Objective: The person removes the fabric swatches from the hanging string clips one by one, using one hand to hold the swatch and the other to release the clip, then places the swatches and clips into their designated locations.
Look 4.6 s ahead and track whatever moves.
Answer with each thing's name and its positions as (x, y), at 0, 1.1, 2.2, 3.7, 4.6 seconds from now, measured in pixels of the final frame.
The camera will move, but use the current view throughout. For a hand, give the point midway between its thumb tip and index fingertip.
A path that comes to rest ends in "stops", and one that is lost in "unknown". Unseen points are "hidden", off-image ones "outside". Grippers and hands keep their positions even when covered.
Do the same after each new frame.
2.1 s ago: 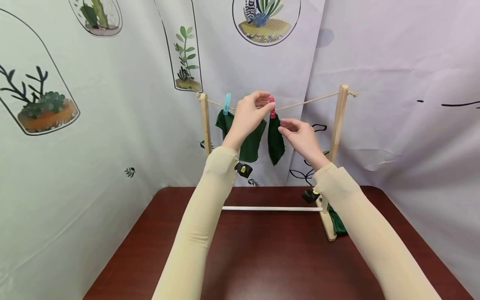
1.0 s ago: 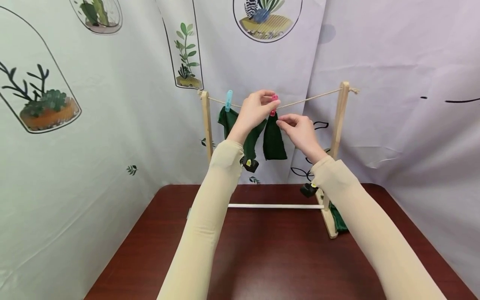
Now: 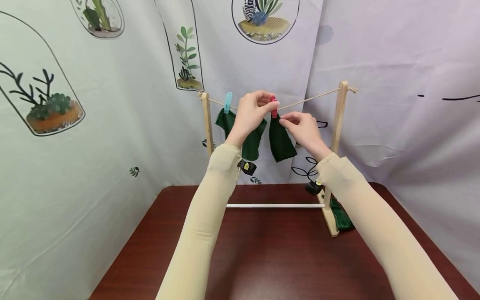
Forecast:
green fabric swatch: (281, 140) (300, 143) (359, 134) (415, 212) (402, 221)
red clothespin: (274, 107) (268, 92) (188, 101) (166, 193) (173, 213)
left hand: (275, 98) (269, 84) (185, 95) (163, 193) (168, 210)
right hand: (278, 118) (300, 120) (366, 113) (426, 195) (406, 201)

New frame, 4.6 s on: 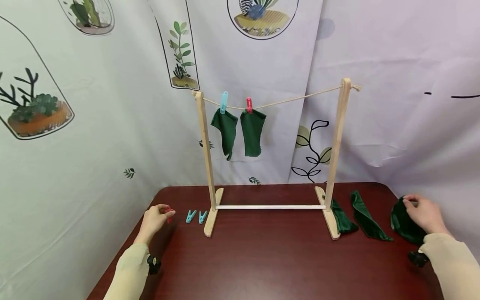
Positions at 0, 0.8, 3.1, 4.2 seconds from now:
green fabric swatch: (404, 222) (391, 218) hidden (405, 228)
left hand: (164, 212) (166, 211) (168, 215) (161, 198)
right hand: (408, 201) (397, 204) unknown

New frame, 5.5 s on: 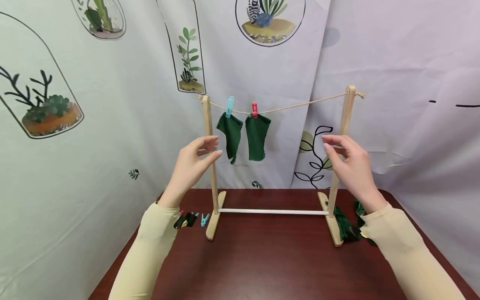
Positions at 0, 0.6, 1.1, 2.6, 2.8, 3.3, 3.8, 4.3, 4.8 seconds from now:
green fabric swatch: (257, 137) (257, 137) (257, 137) (260, 140) (263, 140) (277, 141) (284, 150) (326, 155) (365, 171)
red clothespin: (254, 110) (254, 110) (254, 110) (255, 110) (258, 112) (258, 104) (238, 100) (201, 118) (177, 147)
left hand: (216, 145) (244, 117) (255, 106) (256, 104) (258, 104) (257, 96) (237, 95) (201, 116) (174, 143)
right hand: (323, 141) (291, 126) (275, 119) (263, 118) (264, 116) (271, 115) (282, 121) (325, 123) (371, 140)

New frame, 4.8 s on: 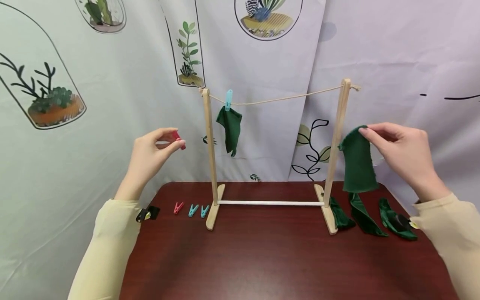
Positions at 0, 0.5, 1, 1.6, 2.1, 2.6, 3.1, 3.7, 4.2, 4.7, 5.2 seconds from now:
green fabric swatch: (358, 161) (380, 183) (385, 203) (386, 223) (388, 241) (387, 258) (377, 254) (374, 255) stops
red clothespin: (179, 139) (167, 167) (166, 183) (165, 203) (161, 215) (168, 230) (175, 235) (180, 237) stops
left hand: (176, 135) (163, 164) (166, 184) (164, 203) (161, 215) (168, 229) (173, 234) (179, 234) stops
right hand: (364, 131) (393, 155) (402, 178) (399, 203) (401, 221) (397, 241) (380, 235) (367, 231) (363, 238) stops

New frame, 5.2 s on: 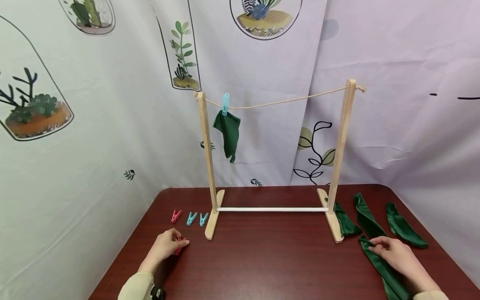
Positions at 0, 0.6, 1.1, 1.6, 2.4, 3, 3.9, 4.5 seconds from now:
left hand: (178, 244) (175, 242) (175, 242) (173, 243) (177, 233) (193, 217) (186, 142) (201, 115)
right hand: (368, 249) (368, 249) (370, 248) (370, 247) (377, 227) (350, 202) (311, 133) (276, 116)

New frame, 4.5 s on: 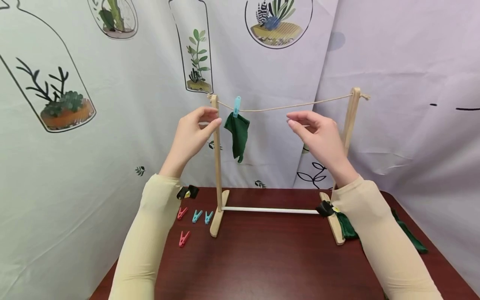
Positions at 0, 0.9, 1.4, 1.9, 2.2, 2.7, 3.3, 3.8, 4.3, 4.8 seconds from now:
green fabric swatch: (238, 134) (238, 134) (238, 134) (238, 135) (240, 136) (241, 136) (242, 135) (252, 143) (260, 141) (285, 137)
light blue clothespin: (237, 107) (237, 107) (237, 107) (237, 105) (237, 106) (238, 105) (238, 107) (235, 100) (218, 90) (188, 100)
left hand: (216, 116) (239, 94) (239, 97) (237, 99) (237, 102) (238, 103) (237, 103) (234, 92) (216, 84) (186, 92)
right hand: (286, 119) (254, 121) (248, 123) (244, 122) (245, 119) (244, 119) (245, 118) (248, 120) (261, 119) (290, 116)

